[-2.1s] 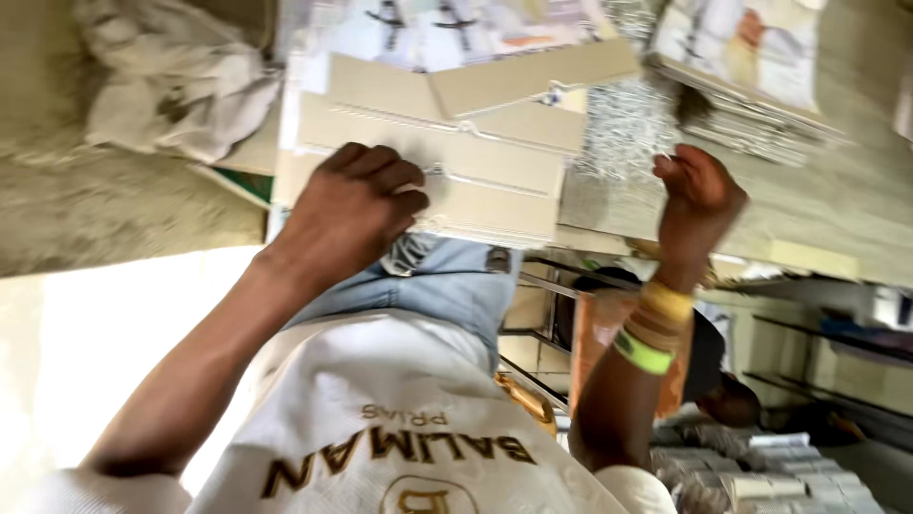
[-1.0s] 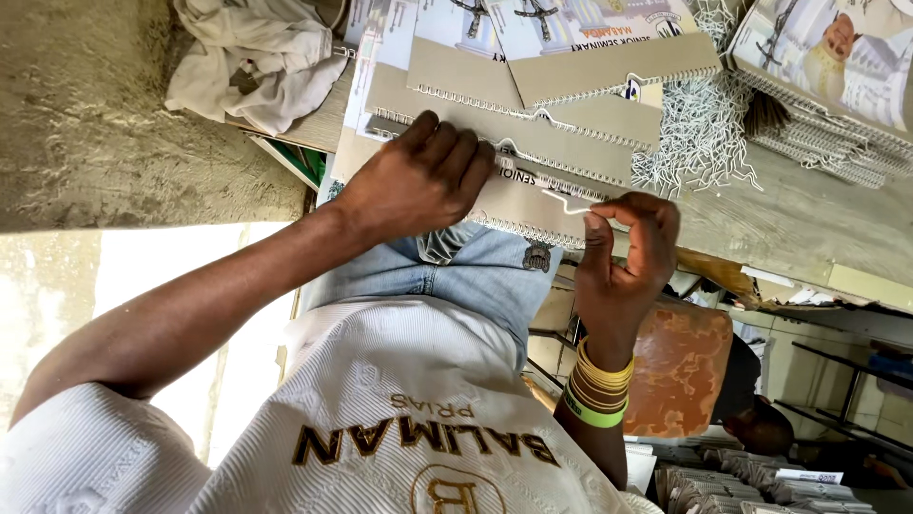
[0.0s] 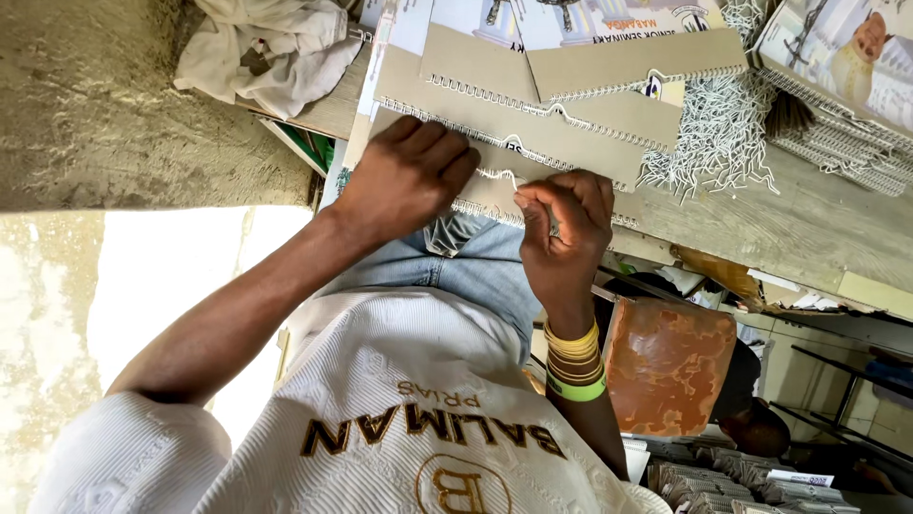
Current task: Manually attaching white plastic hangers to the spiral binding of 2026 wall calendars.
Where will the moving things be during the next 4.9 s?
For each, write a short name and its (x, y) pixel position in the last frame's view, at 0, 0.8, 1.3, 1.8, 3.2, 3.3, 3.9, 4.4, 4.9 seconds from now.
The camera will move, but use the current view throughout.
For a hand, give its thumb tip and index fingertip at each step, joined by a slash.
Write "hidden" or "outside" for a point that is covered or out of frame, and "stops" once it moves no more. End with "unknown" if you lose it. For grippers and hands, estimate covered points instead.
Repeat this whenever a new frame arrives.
white plastic hanger: (504, 176) hidden hidden (549, 164) (544, 159) (541, 164) (505, 167) (535, 127) (514, 158)
spiral-bound wall calendar: (516, 127) (516, 127) (523, 118) (530, 107) (588, 129) (586, 135) (526, 102) stops
spiral-bound wall calendar: (499, 161) (546, 160) (563, 160) (553, 132) (561, 144) (563, 151) (533, 148) (539, 105) (523, 137)
left hand: (465, 154)/(463, 165) (521, 172)/(525, 186) (520, 173)/(508, 180) (540, 146)/(533, 143) (535, 141)/(569, 121) (516, 138)/(550, 121) (466, 145)/(482, 163) (493, 107)/(449, 154) (463, 159)/(470, 169)
right hand: (526, 188)/(523, 194) (568, 183)/(551, 191) (566, 185)/(552, 178) (562, 165)/(559, 160) (567, 165)/(576, 163) (566, 163)/(575, 162) (670, 192)/(680, 188) (731, 171)/(717, 167) (771, 160)/(757, 154)

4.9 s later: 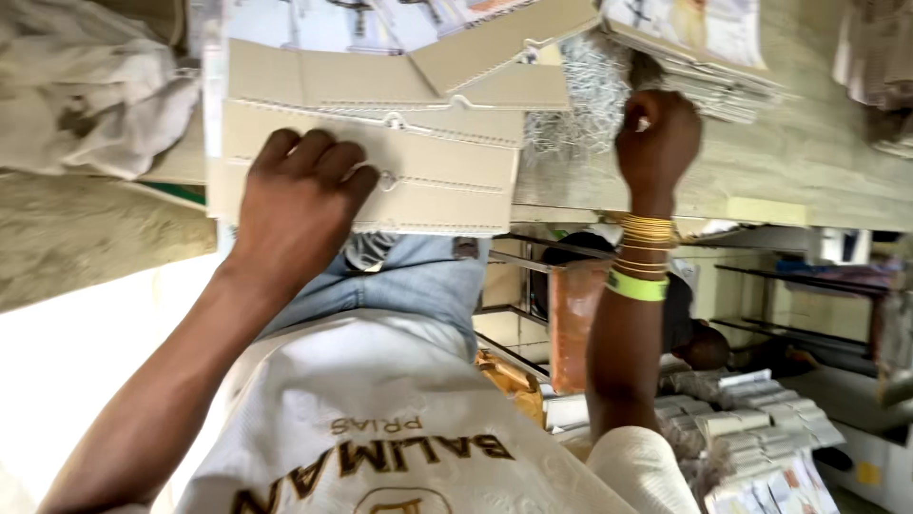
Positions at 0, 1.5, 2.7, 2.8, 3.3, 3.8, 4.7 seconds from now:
white plastic hanger: (642, 124) (402, 205) (428, 213) (431, 210) (426, 206) (432, 204) (401, 206)
spiral-bound wall calendar: (392, 208) (371, 201) (405, 192) (407, 192) (413, 193) (434, 186) (408, 196)
left hand: (340, 181)/(350, 190) (340, 198)/(335, 215) (384, 200)/(386, 214) (384, 197)/(388, 213) (400, 187)/(390, 201) (428, 205)/(421, 200) (387, 200)/(378, 208)
right hand: (638, 117)/(626, 114) (425, 212)/(428, 221) (417, 202)/(416, 209) (419, 201)/(419, 207) (418, 195)/(427, 210) (422, 188)/(437, 205) (581, 169)/(579, 190)

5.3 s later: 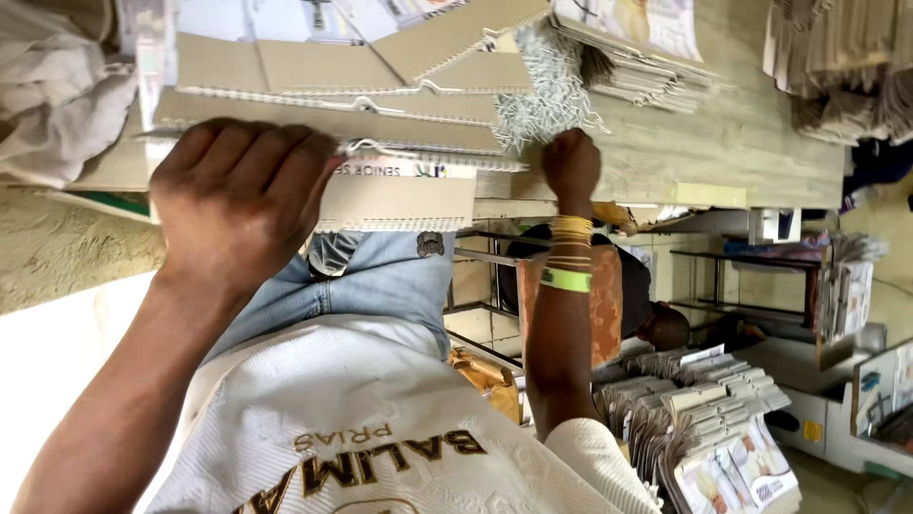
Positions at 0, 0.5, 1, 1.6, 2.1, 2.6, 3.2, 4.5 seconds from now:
white plastic hanger: (364, 144) (357, 95) (349, 168) (349, 168) hidden hidden hidden hidden
white plastic hanger: hidden (515, 193) (361, 196) (340, 208) (319, 205) (328, 195) (342, 196) (382, 193)
spiral-bound wall calendar: (357, 123) (331, 131) (291, 144) stops
spiral-bound wall calendar: (357, 148) (332, 121) (289, 175) stops
spiral-bound wall calendar: (364, 200) (364, 200) (349, 204) (339, 193) (324, 189) (321, 182) (329, 183) (373, 170)
left hand: (346, 137)/(326, 149) (320, 91)/(316, 100) (309, 215)/(315, 207) (296, 199)/(302, 203) (273, 188)/(272, 204) (281, 177)/(282, 186) (288, 180)/(286, 192) (361, 176)/(356, 187)
right hand: (552, 146)/(550, 151) (531, 184)/(524, 188) (402, 189)/(396, 195) (371, 207)/(368, 213) (347, 207)/(342, 213) (355, 203)/(355, 206) (369, 203)/(368, 207) (371, 178)/(378, 183)

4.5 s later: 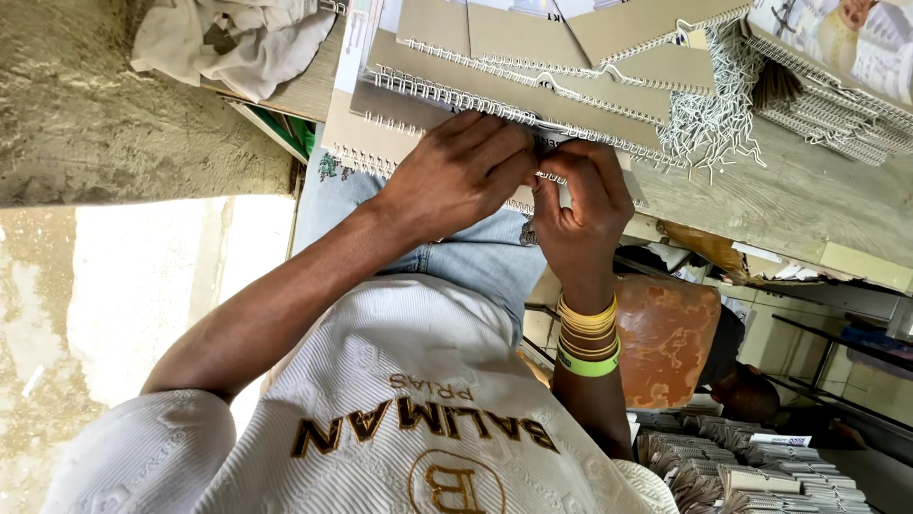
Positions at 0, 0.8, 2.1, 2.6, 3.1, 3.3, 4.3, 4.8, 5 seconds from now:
white plastic hanger: (542, 176) hidden (578, 109) (580, 105) (585, 104) (590, 102) hidden hidden hidden
spiral-bound wall calendar: (535, 103) (535, 103) (590, 88) (587, 84) (589, 87) (591, 87) (538, 103) stops
spiral-bound wall calendar: (521, 119) (521, 119) (565, 92) (562, 88) (565, 88) (566, 86) (519, 126) stops
spiral-bound wall calendar: (539, 151) (546, 146) (560, 102) (561, 98) (569, 100) (575, 100) (511, 139) stops
spiral-bound wall calendar: hidden hidden (536, 172) (536, 172) (536, 172) (536, 172) (485, 176) (489, 178) (495, 170)
left hand: (533, 154)/(521, 163) (550, 166)/(542, 169) (501, 124)/(549, 127) (493, 122)/(549, 122) (503, 117)/(550, 120) (501, 115)/(549, 118) (433, 190)/(440, 161) (433, 178)/(448, 167) (438, 168)/(443, 166)
right hand: (536, 158)/(541, 165) (549, 153)/(557, 167) (692, 152)/(683, 146) (678, 147)/(676, 144) (689, 134)/(680, 126) (736, 134)/(718, 132) (545, 182)/(534, 183) stops

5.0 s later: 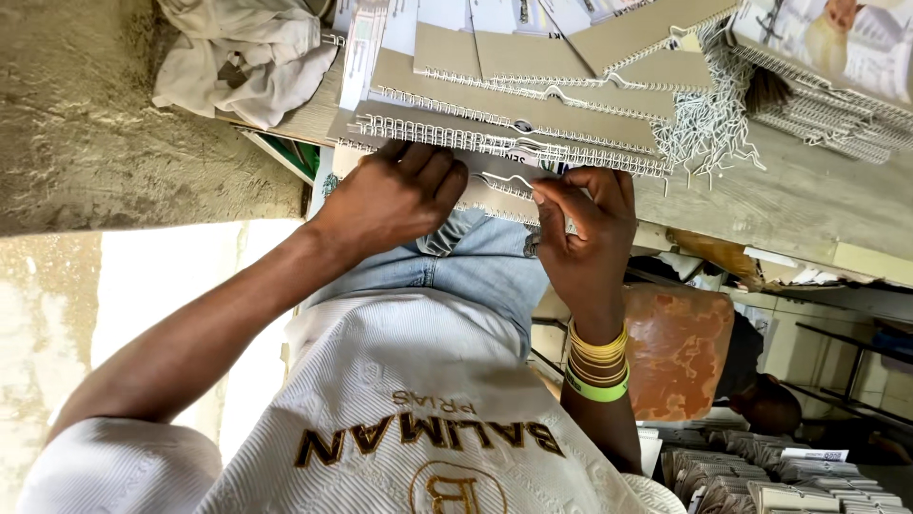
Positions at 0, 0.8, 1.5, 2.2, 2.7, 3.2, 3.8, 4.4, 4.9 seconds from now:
white plastic hanger: (514, 178) (477, 169) (496, 173) (521, 180) (527, 180) (527, 180) (527, 169) hidden hidden
spiral-bound wall calendar: (528, 111) (528, 111) (528, 111) (528, 111) (528, 111) (528, 111) (528, 111) (547, 92) (576, 73)
spiral-bound wall calendar: (514, 137) (514, 137) (514, 137) (514, 137) (514, 137) (514, 137) (514, 137) (529, 106) (562, 78)
spiral-bound wall calendar: (506, 147) (506, 147) (506, 147) (506, 147) (506, 147) (506, 147) (506, 147) (531, 115) (567, 84)
spiral-bound wall calendar: (492, 174) (464, 160) (503, 158) (512, 159) (518, 157) (522, 155) (523, 148) (530, 126) (560, 94)
left hand: (438, 175)/(443, 173) (435, 150)/(433, 163) (487, 168)/(483, 178) (496, 157)/(497, 166) (496, 153)/(499, 166) (515, 158)/(506, 160) (502, 157)/(507, 157) (454, 147)/(512, 127) (505, 128)/(532, 95)
right hand: (545, 186)/(536, 184) (504, 182)/(493, 180) (508, 173)/(505, 171) (513, 171)/(520, 175) (517, 167)/(531, 172) (512, 165)/(524, 168) (518, 163)/(533, 162) (705, 208)/(707, 199) (676, 200)/(677, 197)

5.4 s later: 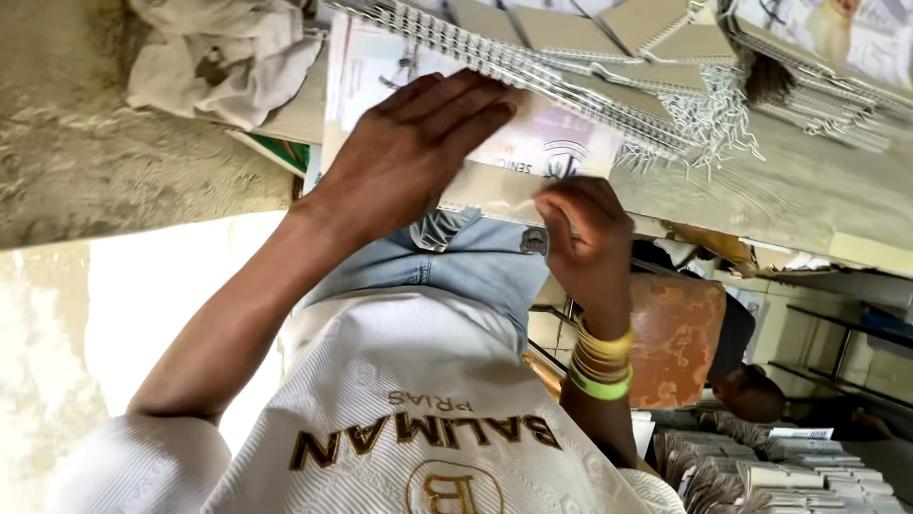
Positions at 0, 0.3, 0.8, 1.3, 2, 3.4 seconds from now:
white plastic hanger: (525, 204) (502, 185) (505, 194) (503, 195) (501, 195) (472, 188)
spiral-bound wall calendar: (564, 74) (523, 94) stops
spiral-bound wall calendar: (542, 84) (514, 126) stops
spiral-bound wall calendar: (539, 91) (501, 146) stops
spiral-bound wall calendar: (535, 100) (482, 156) stops
spiral-bound wall calendar: (485, 183) (483, 182) (484, 174) (484, 174) (483, 174) (470, 160)
left hand: (435, 159)/(510, 105) (442, 188)/(454, 182) (446, 185)/(447, 180) (448, 177)/(448, 172) (456, 179)/(445, 174) (435, 153)/(429, 161)
right hand: (550, 200)/(544, 200) (541, 179)/(533, 179) (537, 201)/(532, 202) (530, 207)/(525, 205) (531, 208)/(524, 207) (474, 216)/(491, 198)

